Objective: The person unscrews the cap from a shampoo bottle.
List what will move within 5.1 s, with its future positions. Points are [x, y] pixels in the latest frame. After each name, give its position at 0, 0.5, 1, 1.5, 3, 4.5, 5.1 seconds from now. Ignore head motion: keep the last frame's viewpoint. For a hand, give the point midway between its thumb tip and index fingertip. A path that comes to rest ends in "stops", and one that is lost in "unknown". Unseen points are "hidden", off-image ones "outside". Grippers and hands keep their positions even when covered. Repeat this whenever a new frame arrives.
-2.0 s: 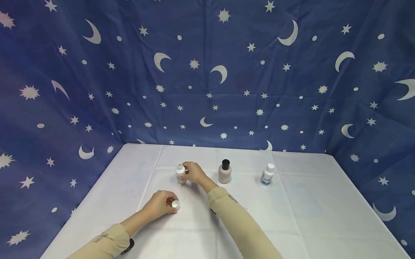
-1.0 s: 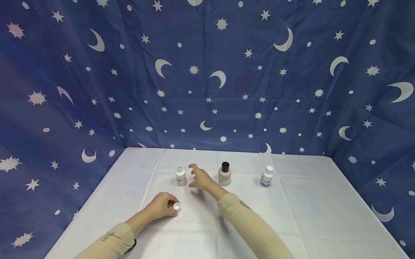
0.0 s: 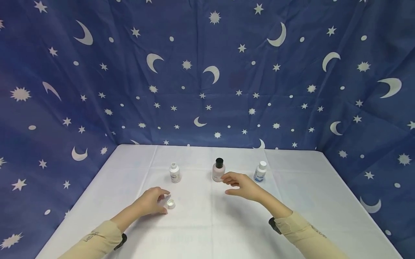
left hand: [168, 204] [157, 191] [174, 179] [197, 171] [222, 160] [220, 165] [220, 168]
right hand: [222, 186] [239, 184] [241, 181] [237, 179] [224, 170] [217, 171] [217, 172]

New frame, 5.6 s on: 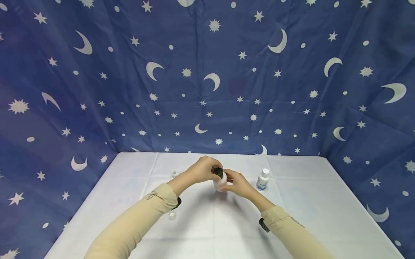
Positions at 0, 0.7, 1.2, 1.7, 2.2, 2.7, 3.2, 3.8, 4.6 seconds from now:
pale pink shampoo bottle: [220, 183] [227, 189] [228, 196] [228, 195] [226, 189] stops
black bottle cap: [218, 172] [218, 177] [216, 183] [216, 183] [214, 177] [213, 180] stops
left hand: [220, 175] [220, 178] [220, 184] [218, 185] [219, 176] [218, 172] [215, 180] [214, 182] [215, 178]
right hand: [217, 180] [223, 187] [222, 194] [223, 193] [221, 188] stops

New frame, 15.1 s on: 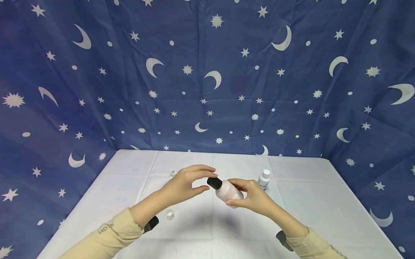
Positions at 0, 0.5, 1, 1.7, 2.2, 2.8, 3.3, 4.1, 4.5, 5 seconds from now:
black bottle cap: [215, 183] [215, 182] [215, 182] [215, 183] [214, 182] [214, 183] [214, 183] [211, 180] [209, 178] [203, 185]

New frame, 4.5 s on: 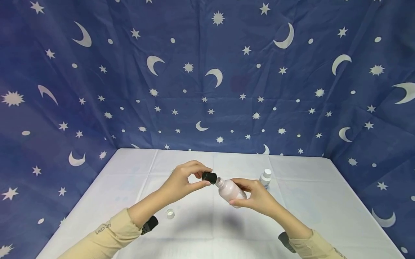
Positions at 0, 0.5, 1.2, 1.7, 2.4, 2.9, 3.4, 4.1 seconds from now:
pale pink shampoo bottle: [231, 193] [233, 194] [236, 193] [235, 194] [230, 193] [227, 184] [222, 180] [221, 178]
black bottle cap: [209, 178] [204, 185] [200, 193] [199, 199] [207, 212] [216, 214] [222, 215] [222, 216]
left hand: [211, 179] [205, 183] [202, 195] [201, 202] [208, 214] [217, 216] [224, 216] [224, 219]
right hand: [228, 192] [229, 192] [231, 191] [231, 193] [227, 192] [224, 183] [220, 177] [220, 176]

